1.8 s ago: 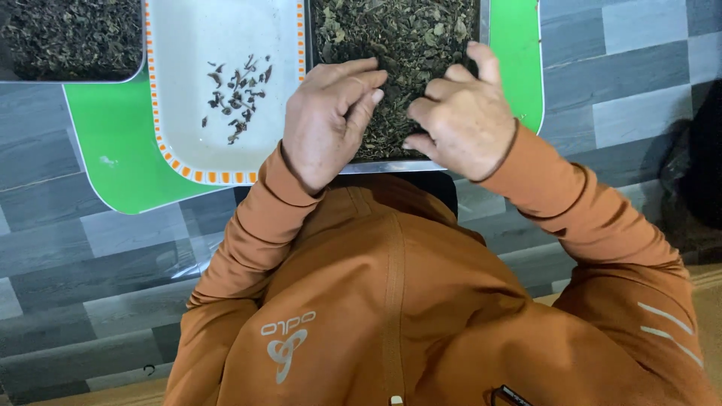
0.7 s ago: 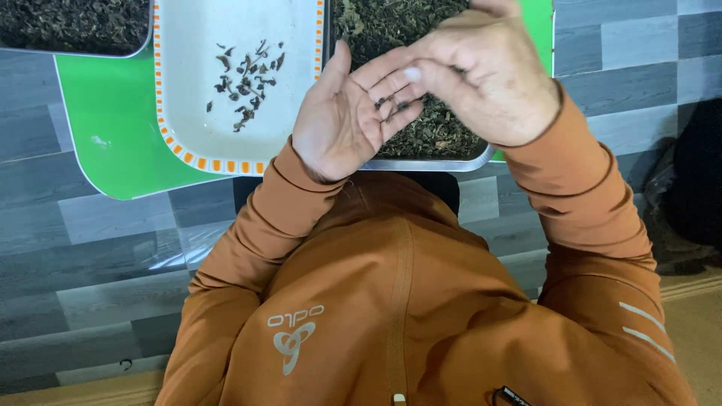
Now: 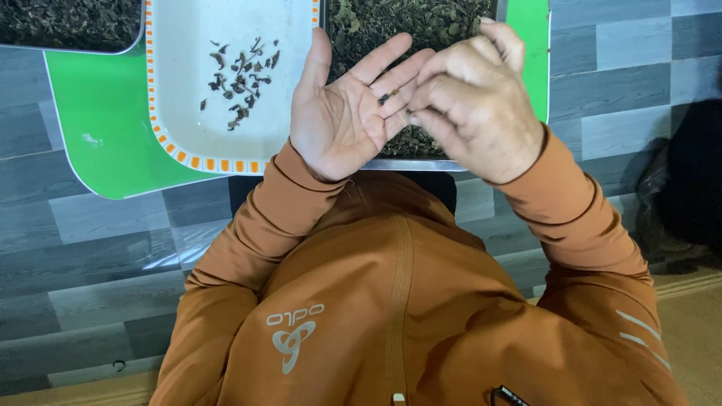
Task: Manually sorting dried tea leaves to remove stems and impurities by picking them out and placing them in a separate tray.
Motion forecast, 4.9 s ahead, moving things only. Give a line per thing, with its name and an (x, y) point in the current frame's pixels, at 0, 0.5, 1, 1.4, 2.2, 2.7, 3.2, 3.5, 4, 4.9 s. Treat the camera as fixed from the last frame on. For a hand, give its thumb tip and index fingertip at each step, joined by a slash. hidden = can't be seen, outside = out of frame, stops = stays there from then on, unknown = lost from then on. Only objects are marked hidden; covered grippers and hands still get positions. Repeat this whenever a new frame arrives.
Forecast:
small greenish tea stem: (410, 113) (447, 62) (402, 94) (405, 88) hidden hidden hidden hidden hidden hidden
left hand: (317, 37)/(410, 41) (328, 41)/(412, 48) (328, 40)/(412, 47) (322, 40)/(404, 44) (294, 35)/(393, 12) (288, 36)/(391, 8) (298, 39)/(394, 12) (296, 36)/(393, 18) (288, 40)/(383, 9) (296, 41)/(388, 18)
right hand: (405, 104)/(417, 104) (455, 59)/(447, 60) (457, 47)/(447, 54) outside/(311, 27) (399, 82)/(396, 80) (369, 102)/(380, 109) (391, 112)/(397, 111) (356, 72)/(370, 70) (364, 77)/(366, 81) (407, 49)/(411, 56)

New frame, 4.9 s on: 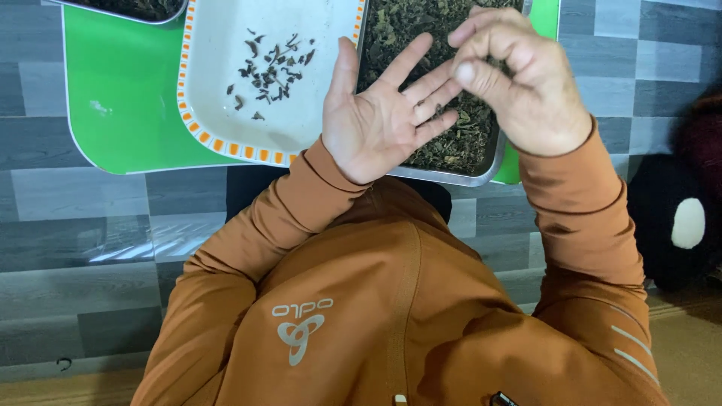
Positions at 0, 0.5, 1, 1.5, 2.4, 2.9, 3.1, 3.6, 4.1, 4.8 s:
handful of dried tea leaves: hidden hidden hidden hidden hidden (418, 99) (432, 95) (430, 94) (426, 92) (435, 95)
left hand: (345, 44)/(430, 38) (356, 53)/(429, 42) (390, 40)/(421, 12) (379, 139)/(392, 106) (394, 117)/(398, 88) (409, 120)/(421, 61) (423, 111)/(436, 58) (408, 56)/(427, 57) (386, 47)/(436, 55) (375, 48)/(441, 56)

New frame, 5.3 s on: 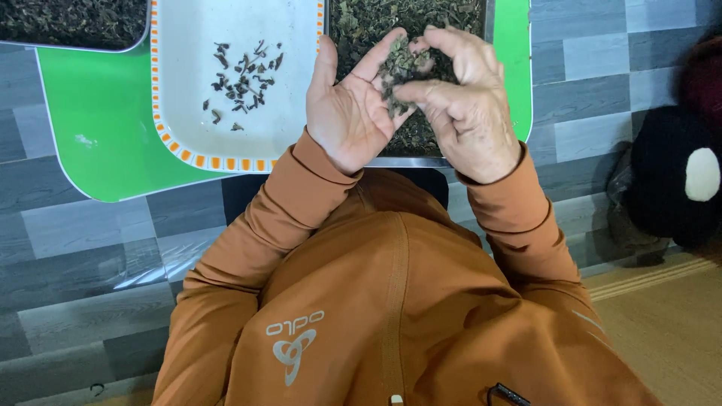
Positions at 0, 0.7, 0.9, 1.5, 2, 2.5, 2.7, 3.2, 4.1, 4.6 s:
handful of dried tea leaves: (399, 72) (402, 77) (403, 79) (402, 81) (403, 80) (398, 84) (403, 84) (403, 86) (395, 105) (397, 90)
left hand: (327, 42)/(405, 30) (321, 40)/(408, 28) (320, 41)/(407, 29) (320, 39)/(410, 29) (324, 38)/(412, 30) (323, 39)/(413, 32) (325, 42)/(412, 36) (328, 43)/(413, 39) (329, 41)/(397, 45) (326, 43)/(412, 43)
right hand: (406, 93)/(395, 94) (445, 46)/(451, 45) (434, 54)/(434, 61) (429, 75)/(433, 84) (430, 74)/(420, 86) (413, 93)/(423, 91) (445, 69)/(444, 67) (444, 43)/(440, 51) (336, 38)/(346, 43) unknown

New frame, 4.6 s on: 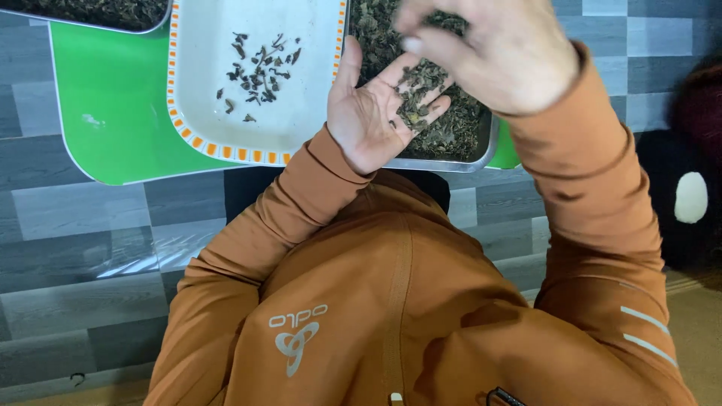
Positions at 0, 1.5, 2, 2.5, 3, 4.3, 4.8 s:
handful of dried tea leaves: (419, 92) (421, 93) (413, 116) (417, 81) (413, 86) (409, 94) (411, 88)
left hand: (353, 41)/(437, 48) (351, 41)/(437, 43) (359, 49)/(404, 56) (345, 37)/(429, 28) (347, 37)/(433, 33) (356, 36)/(431, 39) (352, 31)/(428, 39)

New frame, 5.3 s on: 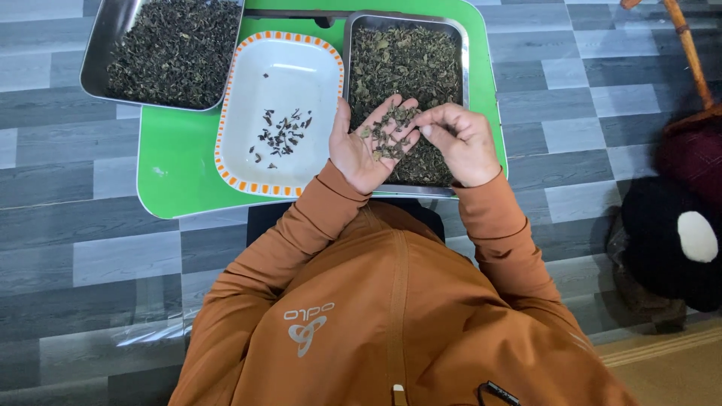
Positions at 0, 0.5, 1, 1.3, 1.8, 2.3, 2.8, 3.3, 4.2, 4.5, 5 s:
handful of dried tea leaves: (389, 131) (387, 131) (384, 131) (381, 138) (386, 138) (391, 136) (389, 150) (385, 138) (388, 131) stops
left hand: (341, 99)/(398, 95) (337, 100)/(396, 96) (339, 97)/(398, 94) (342, 99)/(399, 97) (341, 98)/(398, 97) (345, 101)/(394, 102) (352, 104)/(383, 104) (337, 92)/(397, 91) (341, 89)/(401, 88) (345, 92)/(406, 89) (350, 92)/(408, 88)
right hand: (423, 127)/(416, 118) (393, 142)/(391, 141) (388, 149)/(390, 148) (386, 151)/(390, 149) (396, 138)/(394, 140) (350, 100)/(355, 97) (278, 101)/(295, 106) (377, 128)/(388, 125) (385, 132)/(390, 144) (400, 117)/(403, 110) (377, 88)/(368, 78)

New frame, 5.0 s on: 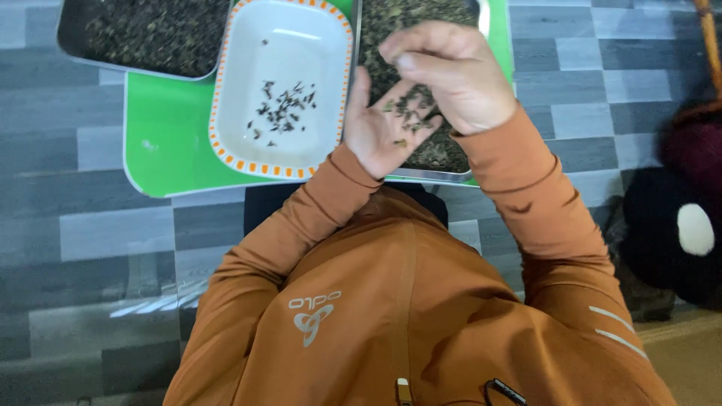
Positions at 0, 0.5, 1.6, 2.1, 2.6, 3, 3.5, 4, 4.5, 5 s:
left hand: (365, 67)/(429, 65) (378, 74)/(408, 87) (359, 72)/(426, 69) (358, 70)/(426, 66) (358, 72)/(425, 66) (358, 71)/(426, 66) (358, 72)/(424, 69) (357, 70)/(417, 66) (364, 70)/(432, 69) (359, 72)/(429, 66)
right hand: (400, 64)/(391, 52) (337, 51)/(328, 50) (454, 77)/(459, 72) (443, 96)/(445, 91) (419, 116)/(426, 103) (444, 91)/(449, 91) (437, 72)/(428, 75) (409, 53)/(404, 39) (432, 98)/(424, 98) (446, 97)/(441, 98)

